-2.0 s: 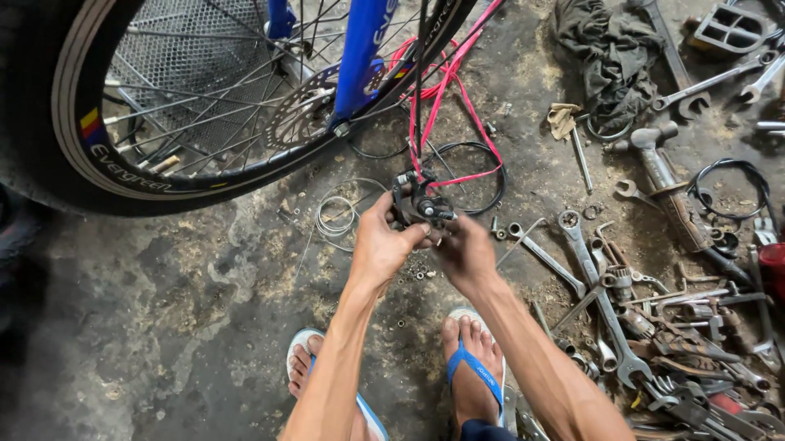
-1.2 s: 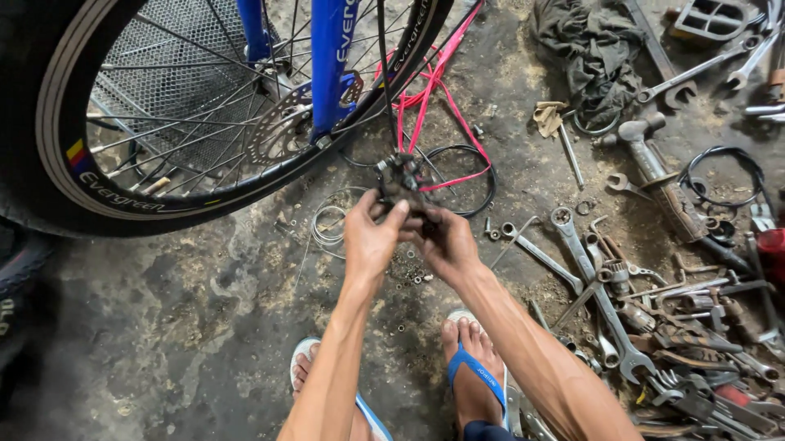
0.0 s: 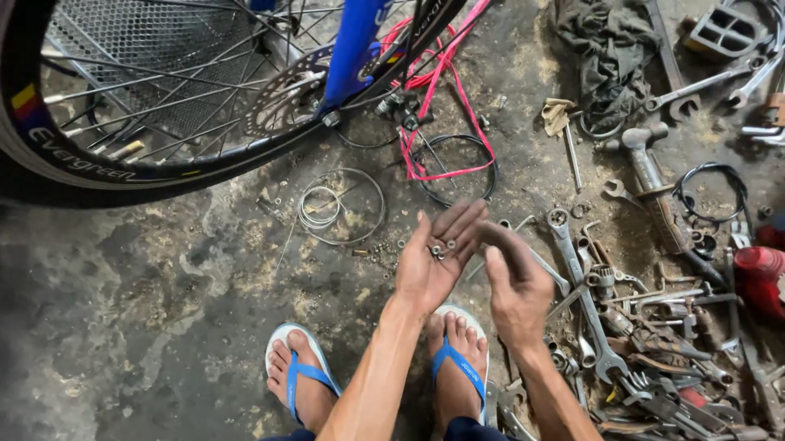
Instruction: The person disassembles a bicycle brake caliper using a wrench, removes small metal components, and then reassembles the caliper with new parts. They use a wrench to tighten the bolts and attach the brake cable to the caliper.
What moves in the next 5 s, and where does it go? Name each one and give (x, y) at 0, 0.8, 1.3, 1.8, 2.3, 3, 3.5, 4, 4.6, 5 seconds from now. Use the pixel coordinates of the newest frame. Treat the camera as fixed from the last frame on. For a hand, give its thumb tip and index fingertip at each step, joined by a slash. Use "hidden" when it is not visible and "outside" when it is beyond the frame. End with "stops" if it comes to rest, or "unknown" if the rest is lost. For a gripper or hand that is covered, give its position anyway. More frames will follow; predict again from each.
bunch of small metal spacer washers: (442, 250) (447, 254) (455, 261) (454, 267) (452, 269) (450, 267) (454, 261) (454, 262) (453, 263) (451, 277)
left hand: (420, 210)/(467, 199) (414, 212)/(482, 204) (405, 213)/(482, 204) (410, 215)/(481, 204) (409, 211)/(477, 196) (408, 213)/(474, 196) (420, 211)/(485, 198) (422, 214)/(487, 203) (418, 212)/(487, 202) (413, 212)/(486, 196)
right hand: (487, 250)/(485, 223) (452, 261)/(449, 249) (473, 259)/(470, 250) (464, 268)/(463, 266) (467, 268)/(461, 261) (470, 278)/(463, 274) (467, 285)/(460, 276) (467, 286)/(463, 277) (452, 300)/(445, 291) (469, 285)/(473, 260)

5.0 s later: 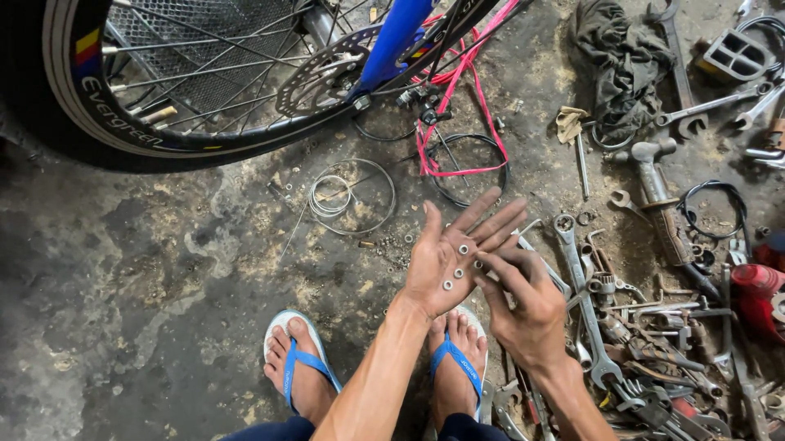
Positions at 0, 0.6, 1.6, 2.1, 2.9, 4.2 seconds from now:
bunch of small metal spacer washers: (461, 268) (456, 282) (455, 290) (456, 294) (494, 267) (468, 251)
left hand: (429, 203)/(501, 192) (427, 208)/(501, 199) (438, 215)/(493, 203) (441, 223)/(494, 214) (498, 275)/(492, 277) (474, 248)/(474, 255)
right hand: (477, 279)/(484, 254) (468, 264)/(467, 253) (465, 293)/(456, 276) (463, 300)/(455, 288) (493, 270)/(494, 260) (466, 257)/(461, 247)

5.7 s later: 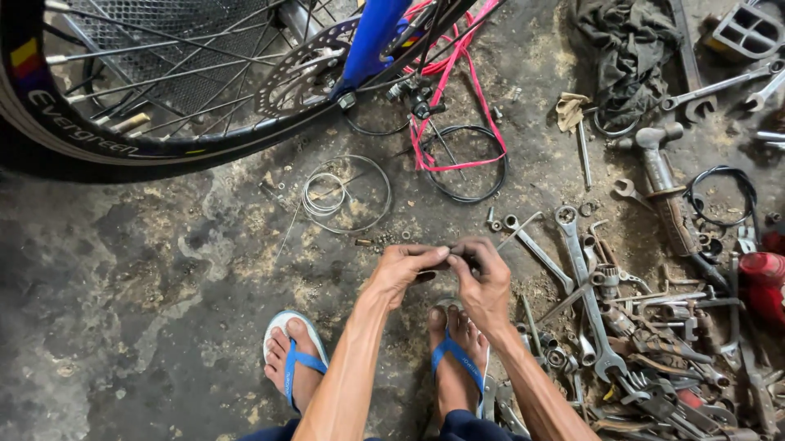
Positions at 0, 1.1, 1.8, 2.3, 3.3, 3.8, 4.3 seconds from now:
black bicycle brake caliper: (417, 99) (437, 155) (463, 197) (461, 201) (446, 207) (447, 215) (443, 220)
bunch of small metal spacer washers: (449, 252) (404, 198) (436, 213) (430, 222) (421, 225) (420, 232) (414, 235)
small steel mounting bolt: (491, 214) hidden hidden hidden (491, 219) (489, 237) (460, 241)
left hand: (449, 252)/(446, 250) (409, 204)/(406, 192) (440, 220)/(436, 211) (437, 227)/(435, 219) (423, 229)/(426, 219) (421, 235)/(425, 229) (415, 239)/(421, 232)
right hand: (450, 254)/(453, 253) (443, 188)/(444, 151) (477, 230)/(475, 182) (481, 226)/(481, 195) (492, 223)/(494, 217) (499, 243)/(489, 228) (474, 256)/(467, 245)

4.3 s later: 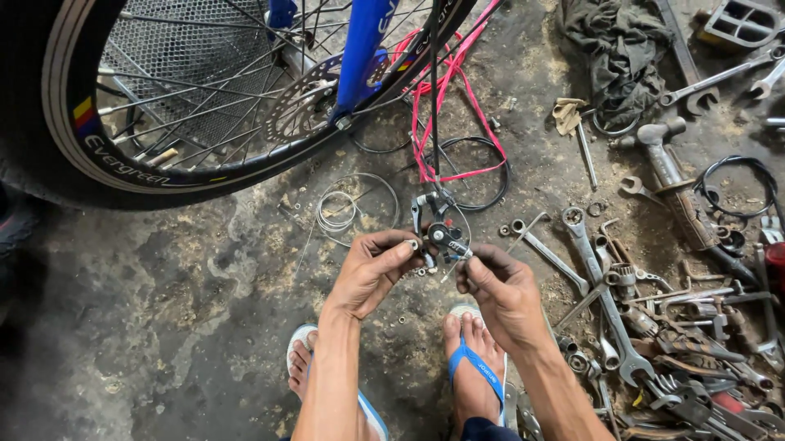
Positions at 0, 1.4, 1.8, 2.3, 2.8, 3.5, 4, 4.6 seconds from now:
bunch of small metal spacer washers: (412, 245) (425, 260) (431, 258) (435, 256) (438, 253) (441, 254) stops
left hand: (412, 248)/(419, 242) (434, 266)/(435, 252) (440, 263)/(440, 251) (441, 262)/(440, 253) (445, 258)/(443, 249) stops
right hand: (472, 261)/(465, 252) (460, 265)/(449, 248) (464, 263)/(464, 248) (465, 263)/(466, 241) (467, 262)/(477, 254) stops

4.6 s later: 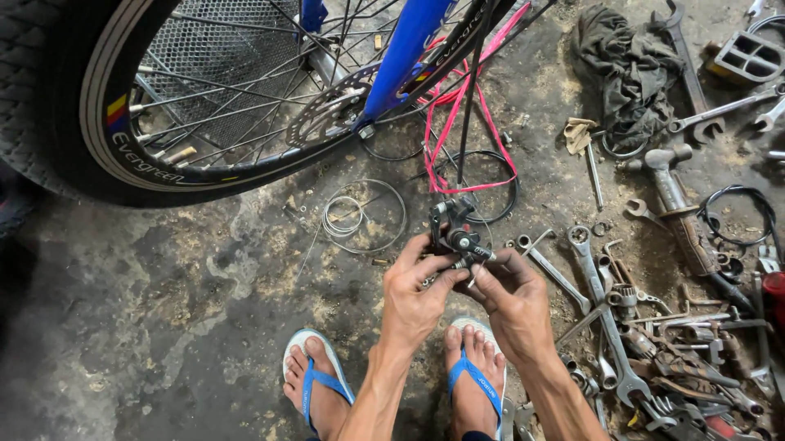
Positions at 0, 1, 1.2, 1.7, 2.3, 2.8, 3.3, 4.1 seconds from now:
black bicycle brake caliper: (456, 234) (465, 227) (464, 226) (459, 229) (462, 230) (459, 231) (459, 232) (440, 227)
long L-shaped Allen wrench: (532, 246) (532, 246) (532, 246) (532, 246) (532, 246) (532, 246) (532, 246) (514, 268)
left hand: (464, 268)/(462, 259) (460, 268)/(464, 253) (447, 258)/(449, 232) (441, 253)/(441, 241) (448, 255)/(445, 244) (444, 250)/(440, 235) (458, 261)/(449, 239) (444, 259)/(435, 239)
right hand: (477, 273)/(486, 264) (475, 265)/(486, 260) (472, 265)/(486, 265) (467, 268)/(482, 269) (469, 268)/(485, 274) (475, 267)/(479, 252) (468, 266)/(474, 267) (537, 235)/(554, 250)

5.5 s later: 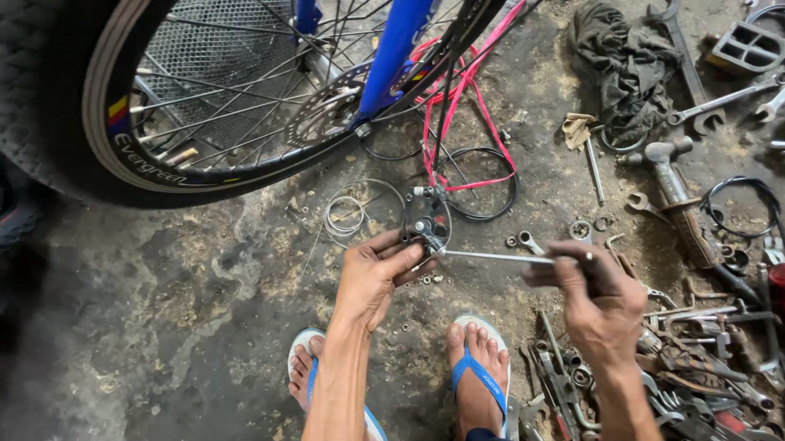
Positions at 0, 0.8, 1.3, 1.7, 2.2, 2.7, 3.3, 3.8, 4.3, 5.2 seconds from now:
black bicycle brake caliper: (428, 222) (432, 226) (438, 225) (441, 225) (441, 230) (432, 226) (437, 229) (441, 230) (444, 231) (438, 237)
long L-shaped Allen wrench: (515, 257) (489, 269) (490, 265) (491, 266) (486, 266) (479, 258) (481, 263) (471, 261) stops
left hand: (419, 250)/(420, 232) (423, 254)/(421, 230) (434, 255)/(424, 225) (430, 255)/(425, 225) (424, 256)/(421, 234) (420, 257)/(408, 235) (423, 259)/(412, 237) (424, 261)/(417, 236) (428, 262)/(420, 236) (431, 230)/(426, 213)
right hand: (559, 264)/(550, 250) (511, 276)/(505, 267) (493, 274)/(491, 260) (493, 275)/(493, 265) (491, 270)/(489, 265) (500, 262)/(488, 267) (482, 272)/(480, 260) (477, 265)/(477, 267) (475, 264)/(474, 266) (496, 265)/(481, 266)

